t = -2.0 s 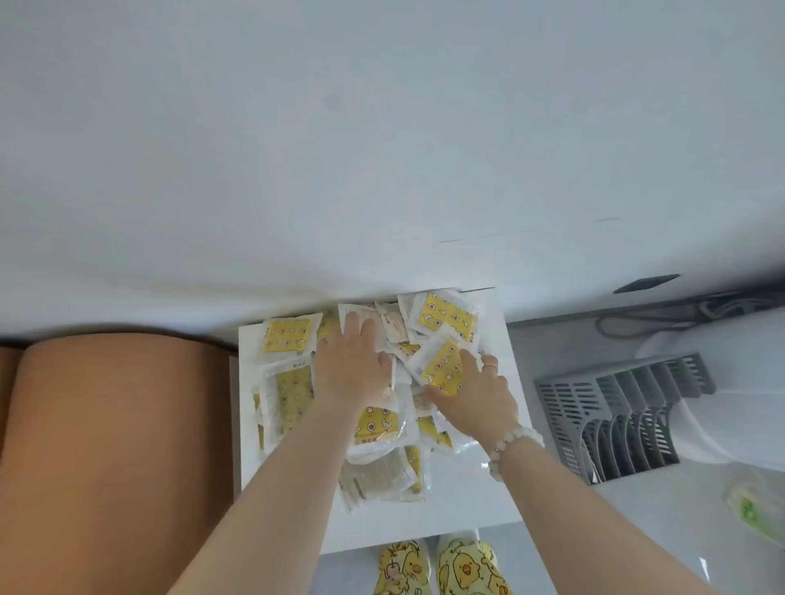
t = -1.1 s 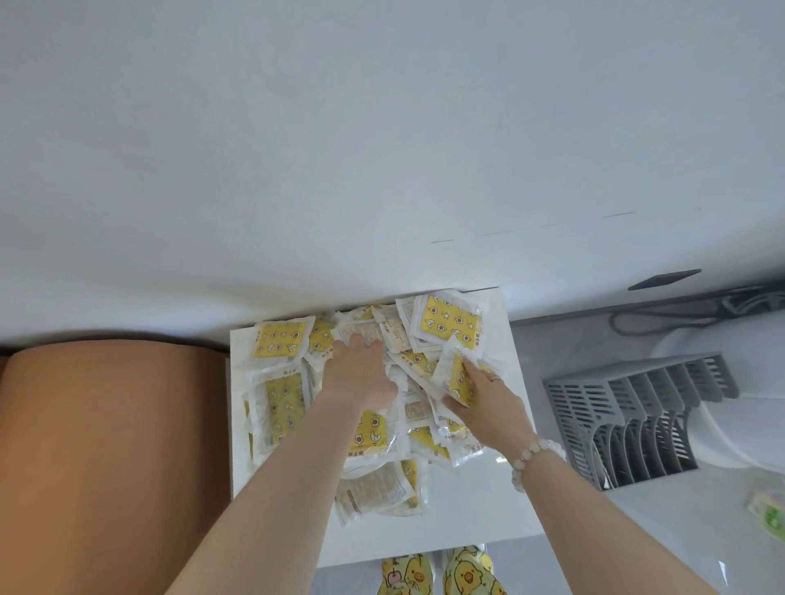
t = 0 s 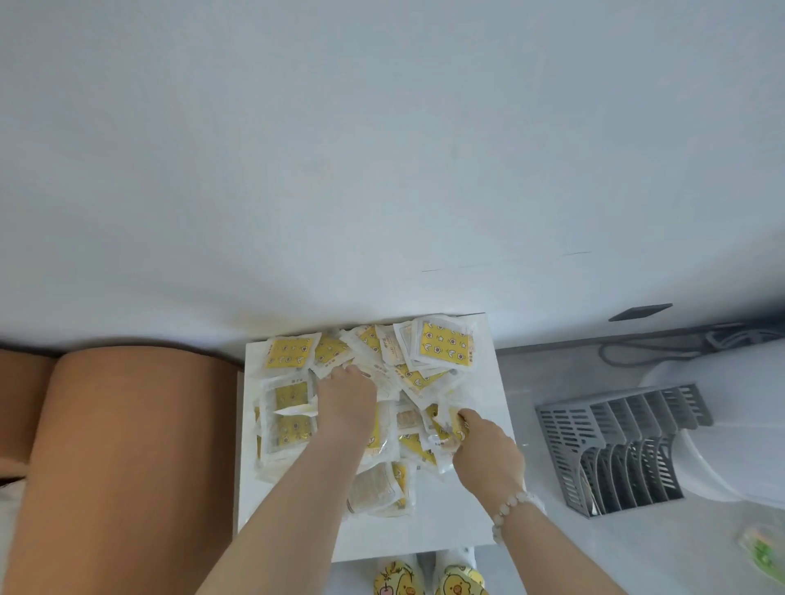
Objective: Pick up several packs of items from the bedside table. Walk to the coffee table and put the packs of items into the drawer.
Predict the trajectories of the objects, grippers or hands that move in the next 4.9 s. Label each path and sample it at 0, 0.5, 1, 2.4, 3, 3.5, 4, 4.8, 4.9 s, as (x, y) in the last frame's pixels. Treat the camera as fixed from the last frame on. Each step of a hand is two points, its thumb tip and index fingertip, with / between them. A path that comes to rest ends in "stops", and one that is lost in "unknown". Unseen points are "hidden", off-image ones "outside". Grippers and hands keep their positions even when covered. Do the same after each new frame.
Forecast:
bunch of yellow patterned packs: (341, 393) (312, 415) (280, 465) (564, 440) outside hidden hidden hidden hidden
bunch of yellow patterned packs: (454, 424) (469, 447) (405, 431) (748, 551) hidden hidden hidden hidden hidden
left hand: (344, 398)/(351, 383) (323, 410)/(325, 391) (268, 443)/(257, 466) (589, 407)/(551, 405) outside unknown
right hand: (471, 439)/(460, 406) (470, 454)/(477, 445) (408, 447)/(404, 430) (782, 573)/(759, 543) unknown

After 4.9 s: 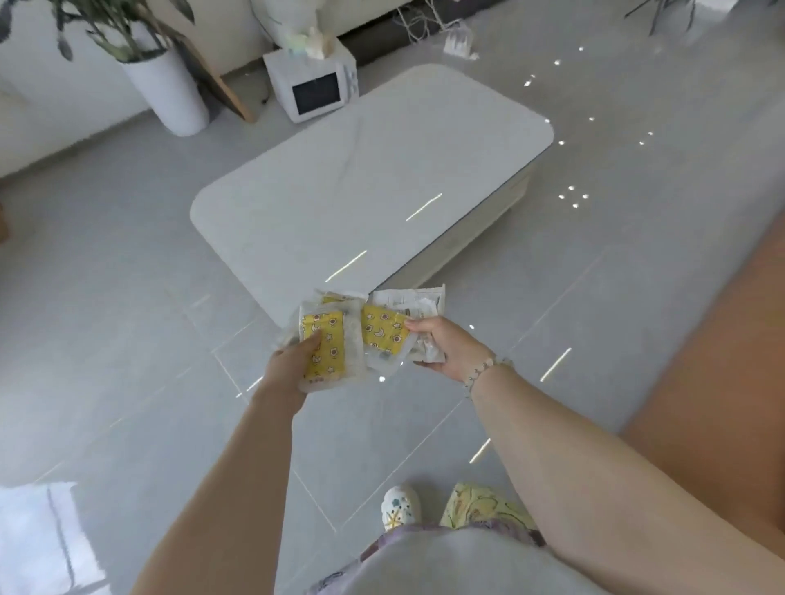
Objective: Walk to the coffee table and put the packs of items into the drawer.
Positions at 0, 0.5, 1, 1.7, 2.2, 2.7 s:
bunch of yellow patterned packs: (326, 343) (410, 276) (464, 199) (444, 172) (422, 210) (419, 211)
bunch of yellow patterned packs: (397, 329) (475, 272) (524, 185) (485, 154) (445, 193) (441, 201)
left hand: (322, 334)/(323, 333) (410, 264)/(404, 271) (466, 186)/(461, 193) (441, 158)/(440, 165) (420, 201)/(420, 207) (416, 204)/(413, 208)
right hand: (400, 325)/(398, 323) (479, 270)/(475, 270) (528, 180)/(527, 178) (487, 146)/(481, 148) (442, 185)/(442, 191) (437, 194)/(447, 193)

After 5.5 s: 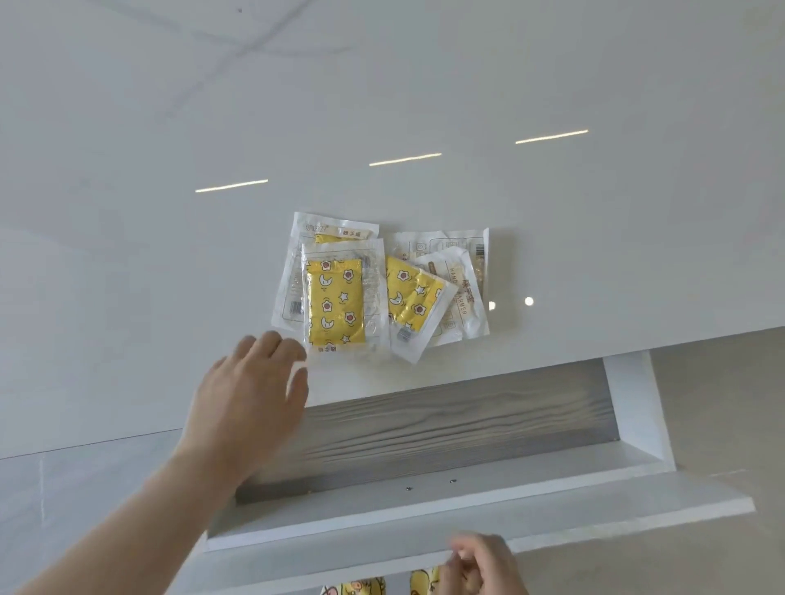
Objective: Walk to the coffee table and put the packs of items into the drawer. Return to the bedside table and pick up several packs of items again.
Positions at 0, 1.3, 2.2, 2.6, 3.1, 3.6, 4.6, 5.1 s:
bunch of yellow patterned packs: (336, 294) (354, 373) (329, 451) (329, 444) (308, 472) (308, 472) hidden hidden
bunch of yellow patterned packs: (432, 294) (420, 375) (369, 440) (375, 430) (354, 489) (354, 489) hidden hidden
left hand: (295, 379)/(294, 371) (384, 370)/(341, 316) (349, 442)/(312, 416) (347, 439)/(294, 405) outside unknown
right hand: (466, 532)/(473, 508) (384, 374)/(412, 353) (347, 438)/(362, 425) (356, 435)/(387, 388) unknown

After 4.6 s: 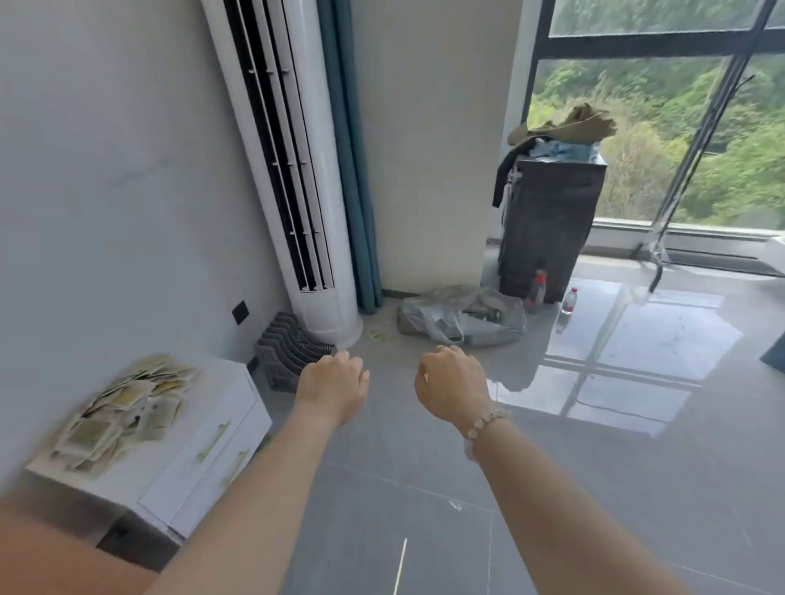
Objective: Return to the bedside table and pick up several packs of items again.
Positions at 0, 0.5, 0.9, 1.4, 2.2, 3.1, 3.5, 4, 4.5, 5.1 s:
bunch of yellow patterned packs: hidden hidden hidden hidden (130, 406) (130, 406) (120, 404) (116, 407) (119, 389) (135, 337)
bunch of yellow patterned packs: hidden hidden (148, 364) (148, 364) (148, 364) (148, 364) (143, 365) (142, 367) (137, 357) (183, 318)
left hand: (365, 363)/(353, 368) (281, 335)/(273, 346) (218, 319)/(212, 332) (148, 332)/(145, 347) (89, 351)/(91, 366) (128, 380)/(97, 383) (118, 385)/(107, 392) (106, 394)/(102, 391) (118, 392)/(115, 384) (108, 327)/(107, 331)
right hand: (422, 362)/(423, 369) (313, 318)/(317, 326) (252, 299)/(256, 306) (184, 309)/(192, 318) (155, 322)/(164, 330) (140, 383)/(138, 362) (137, 374)/(138, 366) (131, 374)/(137, 365) (149, 348)/(139, 353) (182, 314)/(177, 317)

